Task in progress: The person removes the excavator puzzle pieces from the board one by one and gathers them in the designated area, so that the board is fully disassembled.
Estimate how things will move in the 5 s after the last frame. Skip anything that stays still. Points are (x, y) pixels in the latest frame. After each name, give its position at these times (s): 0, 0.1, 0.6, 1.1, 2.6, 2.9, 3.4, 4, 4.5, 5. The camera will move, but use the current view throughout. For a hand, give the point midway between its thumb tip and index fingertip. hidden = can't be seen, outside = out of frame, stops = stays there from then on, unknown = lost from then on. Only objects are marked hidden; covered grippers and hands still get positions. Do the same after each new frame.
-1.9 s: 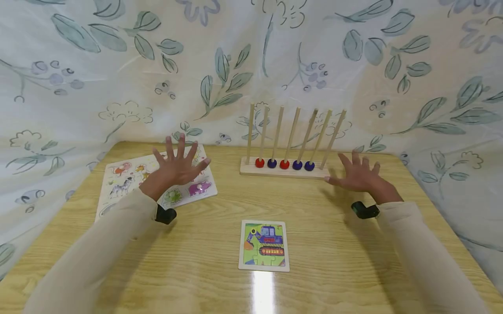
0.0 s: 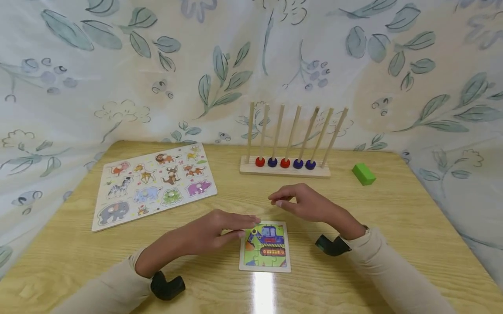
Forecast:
green puzzle piece with excavator arm joint: (253, 231) (253, 231) (253, 231) (253, 231) (251, 229) (252, 230) (253, 229) (258, 224) (273, 218) (284, 216)
left hand: (253, 232) (256, 243) (261, 264) (257, 264) stops
right hand: (275, 202) (271, 205) (259, 219) (253, 223) (251, 222) (251, 223) (253, 225) (258, 217) (274, 211) (285, 209)

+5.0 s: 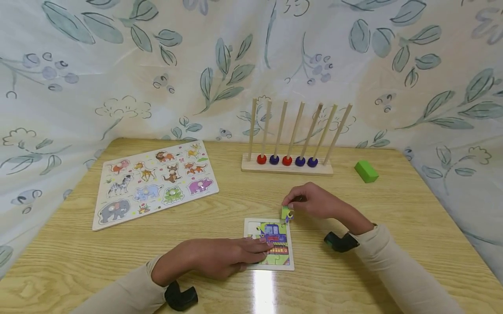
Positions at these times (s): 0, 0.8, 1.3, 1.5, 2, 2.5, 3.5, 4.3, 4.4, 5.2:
green puzzle piece with excavator arm joint: (287, 214) (303, 209) stops
right hand: (288, 207) (305, 204) (304, 201) (301, 202) (291, 204) (279, 211) (260, 224) (259, 224) (261, 223) (264, 227)

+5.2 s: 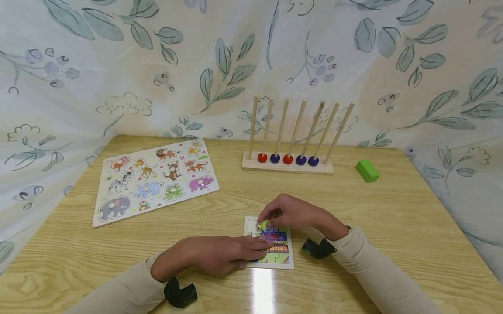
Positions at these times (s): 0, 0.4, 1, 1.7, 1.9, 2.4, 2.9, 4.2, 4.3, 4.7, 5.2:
puzzle piece with blue cab window: (266, 226) (269, 221) (281, 219) (301, 211) (306, 210) (318, 208) (319, 209) (318, 212) (318, 212) hidden hidden
right hand: (265, 225) (270, 218) (282, 214) (301, 207) (308, 204) (319, 203) (319, 205) (312, 205) (310, 207) (300, 212) (289, 219)

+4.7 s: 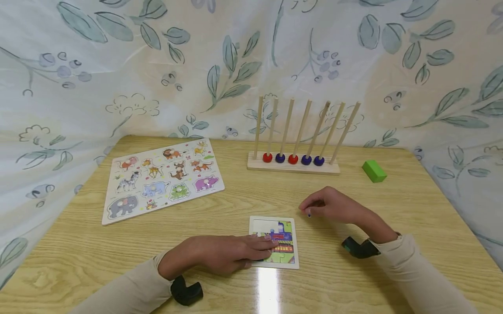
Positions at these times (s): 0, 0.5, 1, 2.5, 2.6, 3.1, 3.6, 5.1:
green puzzle piece with blue cab edge: (286, 228) (286, 228) (286, 228) (286, 228) (286, 228) (286, 228) (286, 226) (324, 215)
right hand: (306, 211) (295, 218) (285, 227) (283, 220) (283, 220) (281, 220) (284, 225) (324, 209)

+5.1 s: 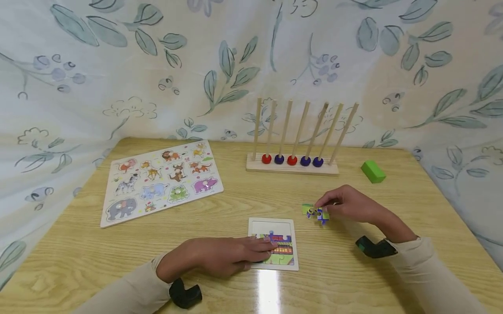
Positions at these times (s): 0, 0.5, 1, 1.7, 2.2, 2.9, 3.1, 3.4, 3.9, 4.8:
green puzzle piece with blue cab edge: (323, 215) (334, 211) (340, 211) stops
right hand: (323, 209) (334, 205) (340, 206) (339, 203) (333, 201) (311, 213) (300, 223) (288, 229) (273, 233) (269, 235)

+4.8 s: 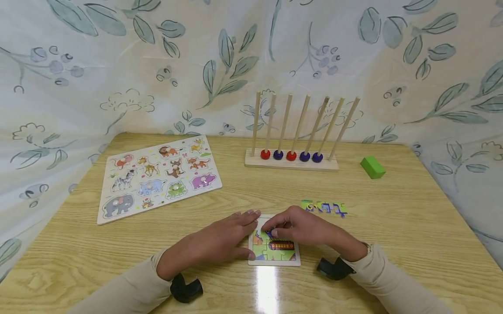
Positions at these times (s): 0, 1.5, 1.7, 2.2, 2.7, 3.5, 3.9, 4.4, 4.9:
puzzle piece with orange bucket: (260, 238) (260, 240) (260, 240) (260, 238) (261, 236) (287, 221) (302, 215) (305, 217) (309, 222)
right hand: (268, 232) (265, 238) (265, 238) (263, 236) (264, 231) (291, 215) (306, 210) (309, 213) (313, 219)

